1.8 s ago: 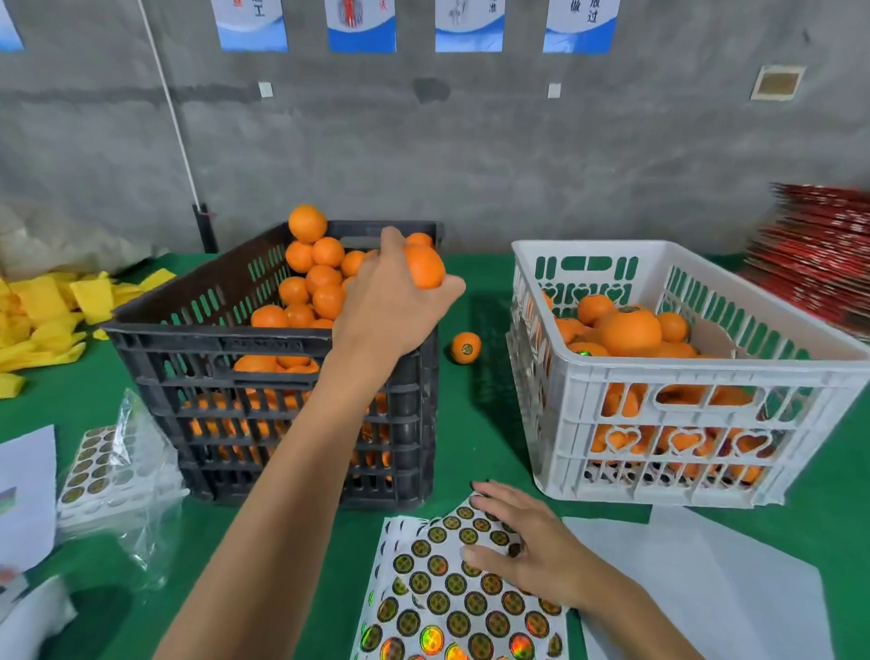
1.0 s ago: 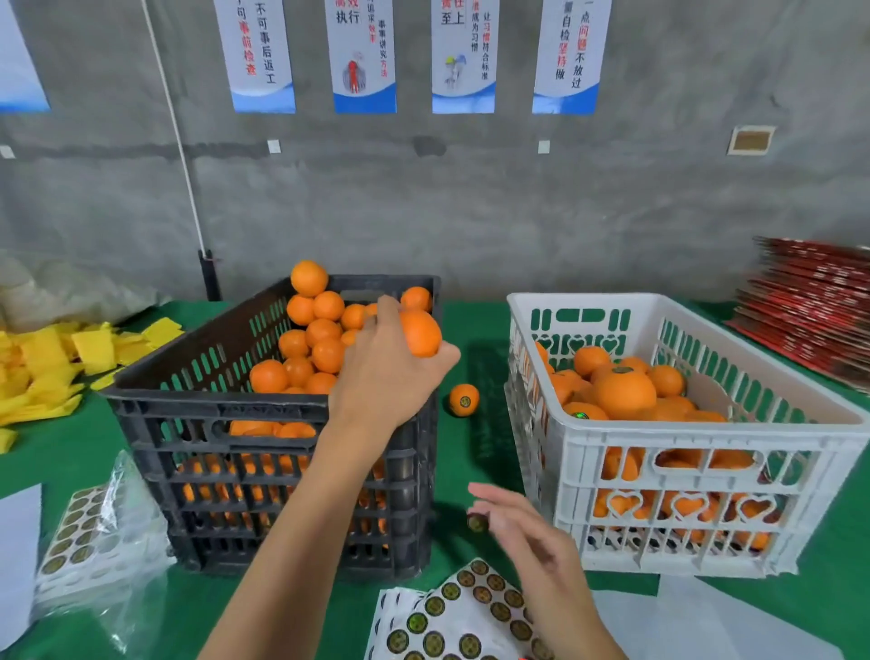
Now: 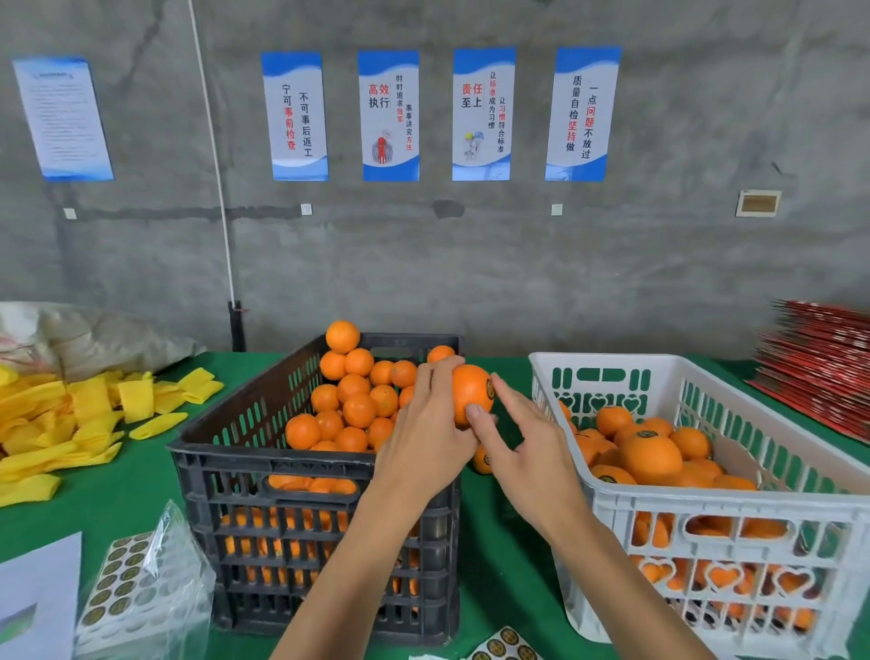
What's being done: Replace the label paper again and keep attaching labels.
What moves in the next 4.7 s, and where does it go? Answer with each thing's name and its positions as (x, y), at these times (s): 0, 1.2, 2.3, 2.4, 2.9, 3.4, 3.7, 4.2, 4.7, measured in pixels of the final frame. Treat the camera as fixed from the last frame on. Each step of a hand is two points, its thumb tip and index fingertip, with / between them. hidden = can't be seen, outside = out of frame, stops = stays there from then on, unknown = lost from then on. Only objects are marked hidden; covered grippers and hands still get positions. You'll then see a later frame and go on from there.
orange: (470, 392) (585, 414) stops
orange: hidden hidden hidden hidden (441, 392) (437, 410) stops
sheet of round holographic stickers: (503, 648) (503, 648) (503, 648) (503, 648) outside outside stops
left hand: (488, 413)/(464, 355) (392, 468)/(376, 453) (395, 488)/(374, 484) (393, 489)/(379, 471) (456, 406)/(454, 375) (469, 409)/(437, 410) (467, 411)/(425, 419) stops
right hand: (469, 411)/(493, 368) (413, 411)/(403, 401) (420, 407)/(411, 416) (421, 406)/(411, 415) (463, 399)/(450, 377) outside/(477, 625) outside outside/(496, 657) outside

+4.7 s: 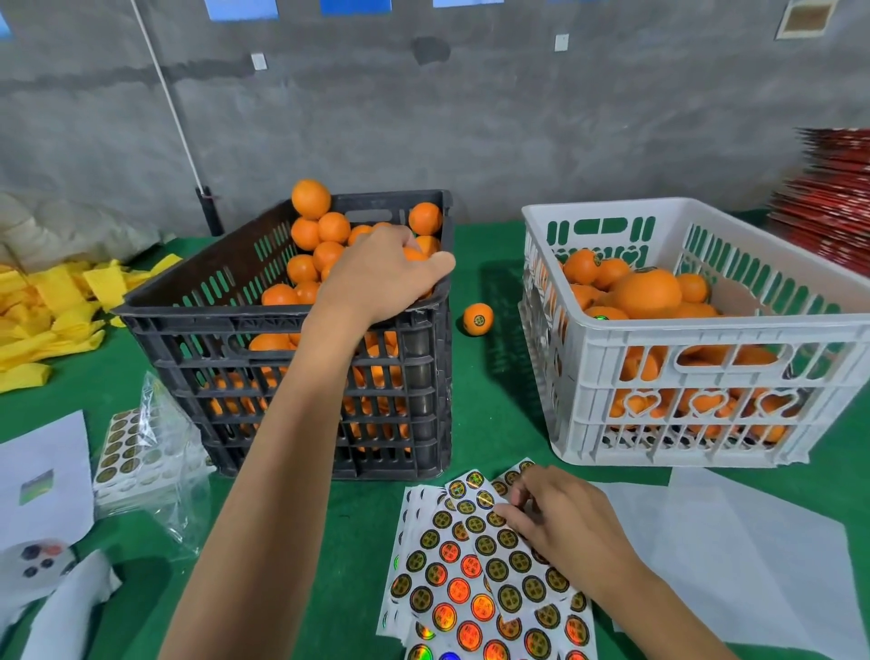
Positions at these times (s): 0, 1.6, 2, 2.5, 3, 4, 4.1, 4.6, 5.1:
orange: (413, 259) (453, 219) hidden hidden hidden hidden hidden hidden hidden
sheet of round holographic stickers: (478, 565) (501, 460) (501, 460) (501, 460) (501, 460) (482, 547) (482, 545) (480, 540) (470, 550)
left hand: (446, 253)/(408, 270) (449, 167)/(467, 191) (506, 103)/(495, 145) unknown
right hand: (493, 508)/(515, 509) (439, 238)/(469, 173) (552, 214)/(580, 180) (358, 289)/(386, 280) (365, 282)/(389, 282) (476, 495)/(477, 455) (475, 491)/(476, 456) (493, 488)/(513, 446) (463, 528)/(468, 476)

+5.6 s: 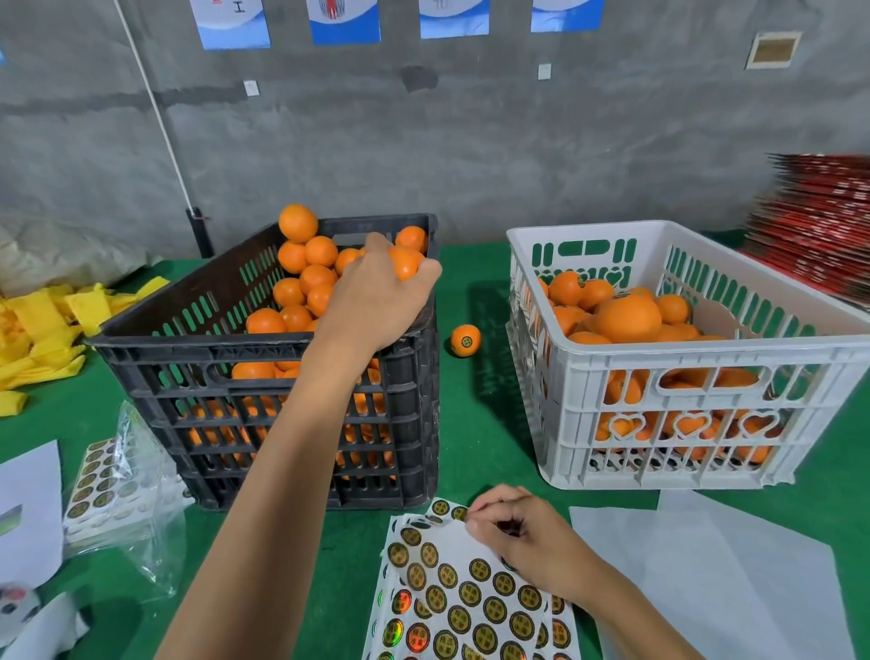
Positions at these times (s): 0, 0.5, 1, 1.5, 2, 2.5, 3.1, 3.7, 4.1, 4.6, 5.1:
orange: (404, 264) (403, 263) (403, 263) (403, 263) (402, 263) (402, 263) (402, 264) (401, 258) (383, 279) (576, 223) hidden
sheet of round holographic stickers: (469, 588) (464, 582) (463, 584) (463, 585) (466, 582) (468, 576) (462, 573) (453, 499) stops
round holographic sticker: hidden hidden hidden hidden hidden hidden (481, 520) (476, 299) hidden hidden hidden
left hand: (428, 256)/(392, 247) (427, 256)/(393, 248) (426, 257)/(394, 250) (426, 257)/(392, 247) (427, 258)/(395, 250) (425, 258)/(393, 251) (424, 257)/(394, 250) (429, 234)/(404, 249) (365, 223)/(398, 254) (389, 218)/(421, 244) (273, 349)/(260, 331)
right hand: (468, 521)/(463, 529) (465, 534)/(461, 526) (474, 524)/(466, 530) (470, 526)/(465, 524) (467, 528)/(466, 513) (472, 553)/(483, 502) (485, 518)/(490, 534) (487, 290)/(478, 308) (382, 247)/(382, 243) (565, 237)/(581, 207) (344, 282)/(336, 266)

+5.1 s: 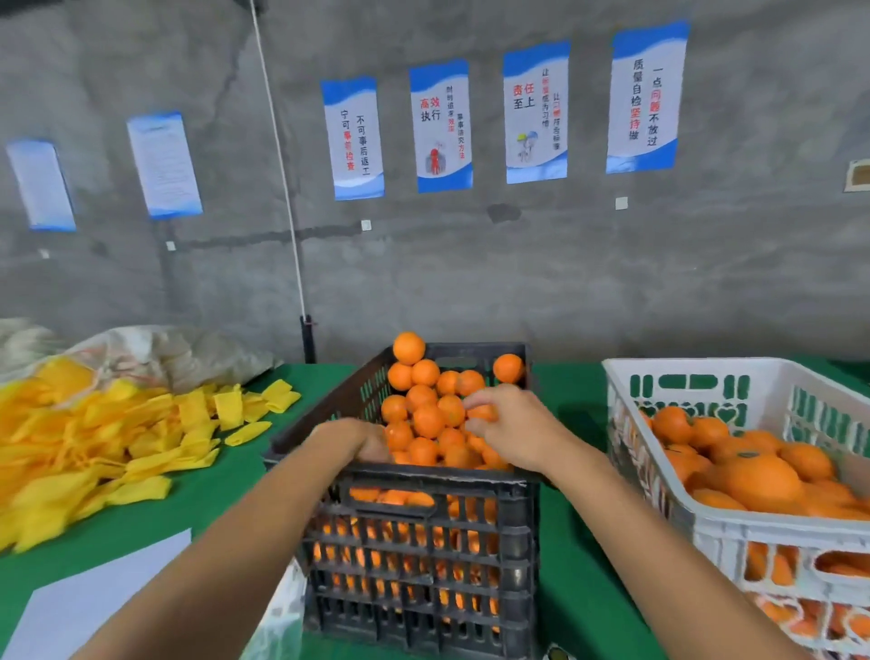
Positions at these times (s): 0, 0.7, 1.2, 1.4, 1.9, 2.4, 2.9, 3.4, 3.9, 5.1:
left hand: (390, 471)/(376, 449) (388, 490)/(367, 488) (547, 440)/(510, 440) (540, 437)/(501, 414) (535, 438)/(497, 414) (533, 436)/(496, 414) stops
right hand: (465, 419)/(457, 402) (465, 422)/(473, 440) (580, 477)/(561, 454) (606, 635)/(597, 603) outside outside outside outside outside outside

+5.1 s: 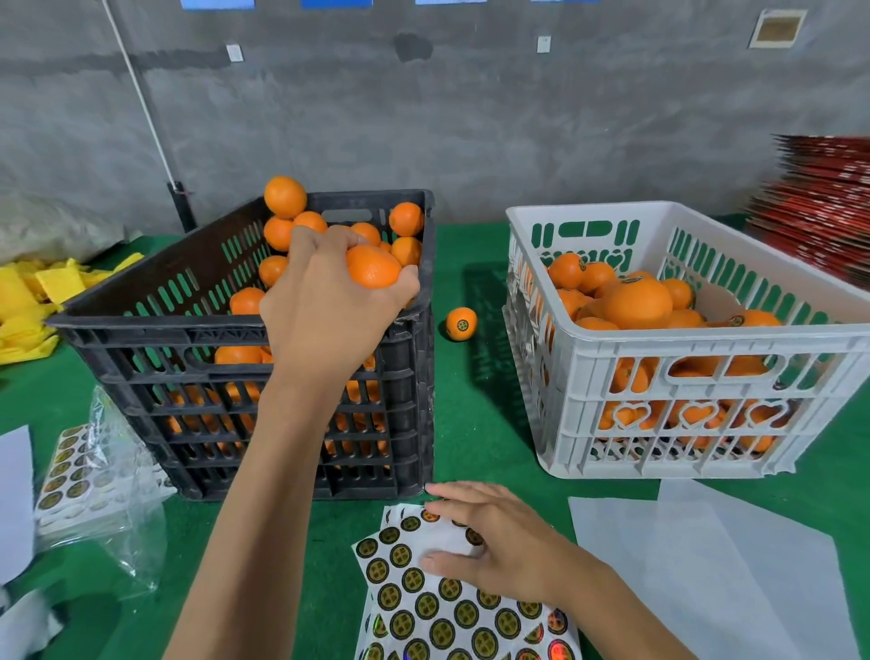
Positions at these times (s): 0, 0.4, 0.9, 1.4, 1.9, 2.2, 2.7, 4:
sheet of round holographic stickers: (453, 588) (480, 612) (485, 617) (485, 620) (486, 616) (486, 616) (488, 620) (467, 557)
left hand: (412, 261)/(367, 246) (410, 261)/(367, 248) (410, 261)/(364, 245) (411, 261)/(363, 246) (411, 262)/(364, 246) (410, 263)/(362, 245) (411, 262)/(363, 245) (427, 269)/(377, 223)
right hand: (421, 558)/(418, 495) (445, 575)/(441, 522) (445, 550)/(445, 529) (448, 539)/(448, 535) (447, 545)/(450, 539) (449, 530)/(455, 539) (449, 528)/(455, 535) (374, 271)/(389, 231)

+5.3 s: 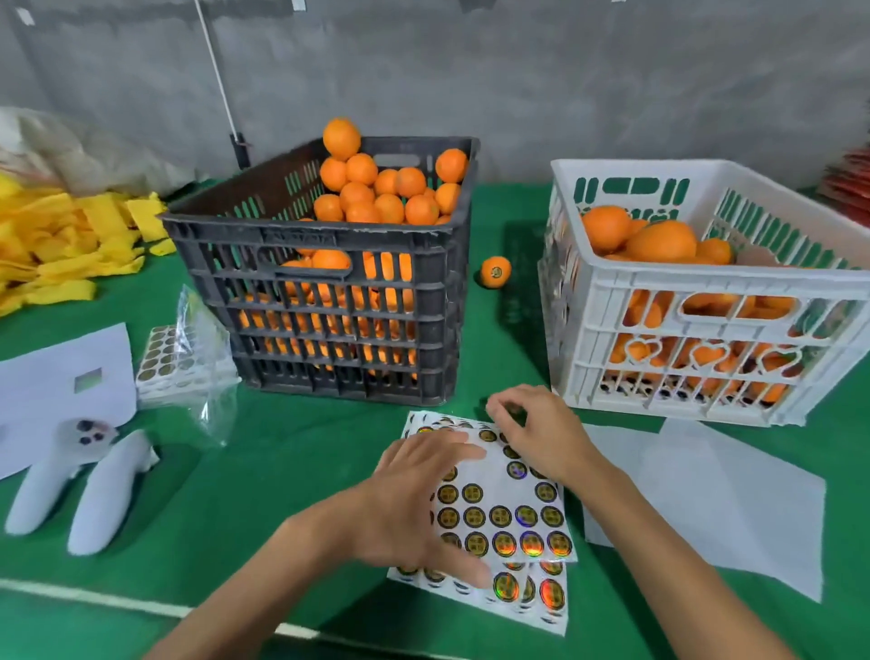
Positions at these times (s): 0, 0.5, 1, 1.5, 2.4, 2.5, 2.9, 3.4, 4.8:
sheet of round holographic stickers: (492, 497) (489, 484) (482, 477) (478, 436) (480, 456) (480, 455) (482, 455) (480, 459) (485, 450)
left hand: (487, 581)/(489, 446) (473, 572)/(470, 456) (487, 564)/(465, 457) (470, 511)/(479, 452) (481, 466)/(475, 422) (483, 431)/(482, 395) (492, 413)/(493, 399) (487, 409)/(492, 410) (482, 415)/(479, 426)
right hand: (491, 405)/(485, 413) (484, 414)/(481, 428) (471, 419)/(466, 408) (512, 423)/(482, 393) (496, 426)/(483, 403) (495, 420)/(485, 394) (494, 413)/(486, 378) (500, 411)/(488, 378) (503, 398)/(500, 376)

